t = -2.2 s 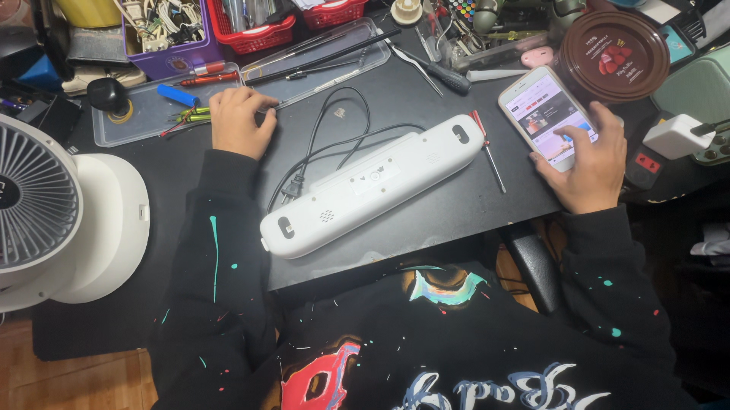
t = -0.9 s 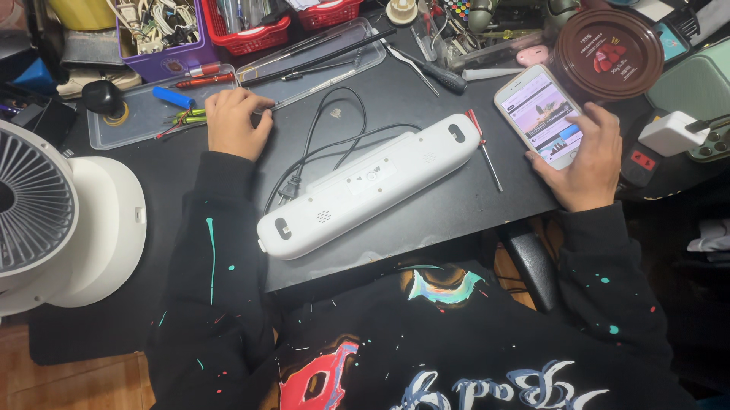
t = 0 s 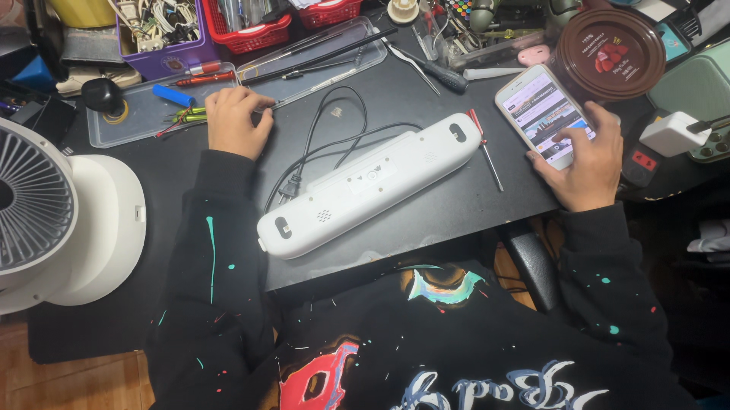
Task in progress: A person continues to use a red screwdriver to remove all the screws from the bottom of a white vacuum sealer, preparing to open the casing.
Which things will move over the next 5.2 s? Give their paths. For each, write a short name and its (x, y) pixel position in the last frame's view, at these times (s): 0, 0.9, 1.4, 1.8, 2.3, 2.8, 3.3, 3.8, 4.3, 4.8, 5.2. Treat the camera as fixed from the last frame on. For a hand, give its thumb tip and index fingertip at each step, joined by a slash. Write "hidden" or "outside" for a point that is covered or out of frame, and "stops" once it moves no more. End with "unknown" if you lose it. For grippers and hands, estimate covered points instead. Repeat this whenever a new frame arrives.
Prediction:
right hand: (534, 151)/(563, 138) (533, 152)/(573, 126) (533, 151)/(562, 117) (532, 152)/(565, 132) (533, 153)/(563, 135) (533, 152)/(562, 134) (533, 153)/(570, 129) (535, 153)/(557, 130) (533, 152)/(564, 138) (532, 152)/(559, 132) (533, 151)/(558, 139)

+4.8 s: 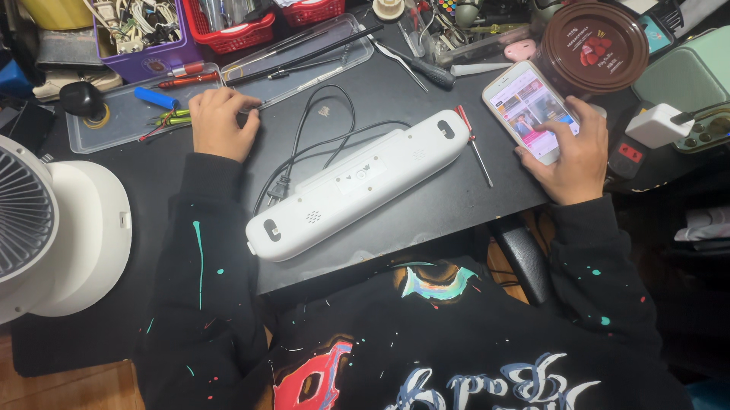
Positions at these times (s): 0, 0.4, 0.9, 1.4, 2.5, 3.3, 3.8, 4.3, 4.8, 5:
right hand: (520, 148)/(546, 127) (521, 146)/(545, 133) (520, 146)/(547, 131) (521, 146)/(546, 131) (521, 146)/(542, 125) (520, 146)/(548, 110) (521, 147)/(555, 119) (522, 148)/(551, 124) (521, 147)/(547, 115) (521, 146)/(547, 121)

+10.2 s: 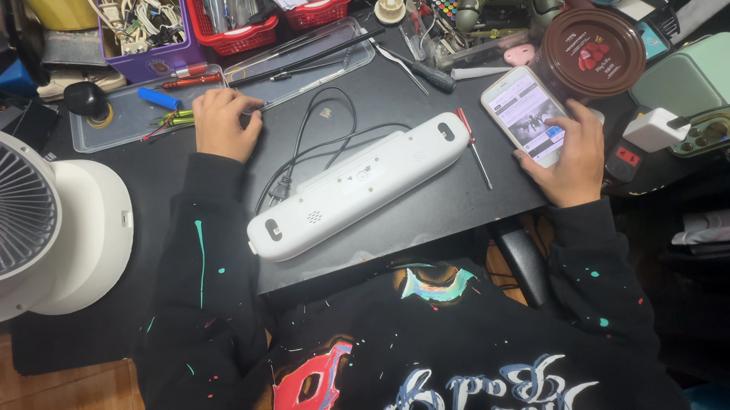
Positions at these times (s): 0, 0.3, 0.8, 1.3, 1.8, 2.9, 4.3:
left hand: (257, 112)/(262, 107) (257, 112)/(261, 106) (257, 112)/(262, 106) (257, 112)/(261, 106) (256, 111)/(262, 105) (255, 111)/(259, 106) (353, 228)/(337, 164)
right hand: (520, 150)/(553, 123) (518, 149)/(569, 128) (518, 149)/(571, 126) (519, 149)/(573, 128) (502, 145)/(529, 104) (486, 144)/(491, 113) (519, 132)/(513, 115)

